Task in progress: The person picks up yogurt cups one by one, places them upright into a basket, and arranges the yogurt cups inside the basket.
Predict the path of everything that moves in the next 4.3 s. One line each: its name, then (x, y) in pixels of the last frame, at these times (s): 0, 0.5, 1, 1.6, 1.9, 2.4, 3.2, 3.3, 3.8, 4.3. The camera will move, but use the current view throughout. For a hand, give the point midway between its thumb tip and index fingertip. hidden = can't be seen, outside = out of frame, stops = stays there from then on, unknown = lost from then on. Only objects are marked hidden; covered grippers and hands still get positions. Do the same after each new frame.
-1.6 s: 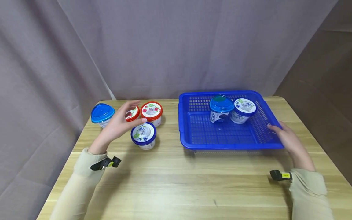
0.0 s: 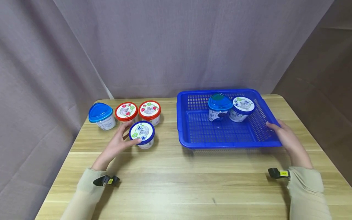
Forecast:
round blue-rimmed blueberry yogurt cup: (142, 134) (141, 135) (141, 135) (141, 135) (141, 136) (144, 138) (141, 131) (141, 130) (139, 124) (138, 121)
left hand: (143, 130) (143, 131) (143, 132) (144, 132) (144, 134) (147, 135) (145, 129) (145, 128) (142, 122) (142, 119)

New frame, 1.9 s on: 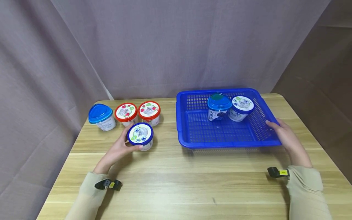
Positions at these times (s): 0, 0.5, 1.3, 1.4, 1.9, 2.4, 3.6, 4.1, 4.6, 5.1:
round blue-rimmed blueberry yogurt cup: (141, 136) (143, 138) (141, 132) (141, 130) (138, 124) (138, 121) (153, 104) (170, 96) (195, 90) (219, 92)
left hand: (144, 134) (147, 135) (145, 129) (144, 128) (142, 122) (141, 119) (157, 101) (173, 94) (197, 87) (220, 88)

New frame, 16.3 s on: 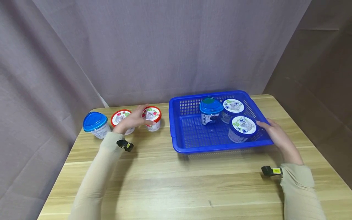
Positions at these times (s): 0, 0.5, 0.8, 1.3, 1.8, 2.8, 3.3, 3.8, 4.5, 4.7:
round red-rimmed strawberry yogurt cup: (152, 118) (154, 118) (154, 118) (154, 119) (154, 120) (155, 102) (169, 98) (184, 103) (187, 107) (187, 108)
left hand: (158, 113) (159, 114) (158, 114) (158, 115) (158, 116) (159, 97) (173, 93) (189, 98) (193, 103) (194, 104)

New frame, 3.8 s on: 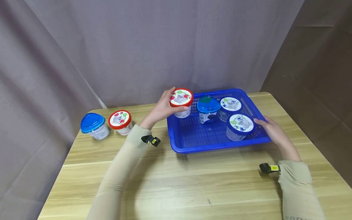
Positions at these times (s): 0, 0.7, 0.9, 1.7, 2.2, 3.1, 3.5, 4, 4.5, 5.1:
round red-rimmed strawberry yogurt cup: (181, 102) (184, 106) (184, 108) (186, 111) (186, 114) stops
left hand: (186, 97) (191, 102) (191, 103) (193, 107) (192, 107) (194, 108) (187, 104) (166, 101) (142, 105) (134, 113)

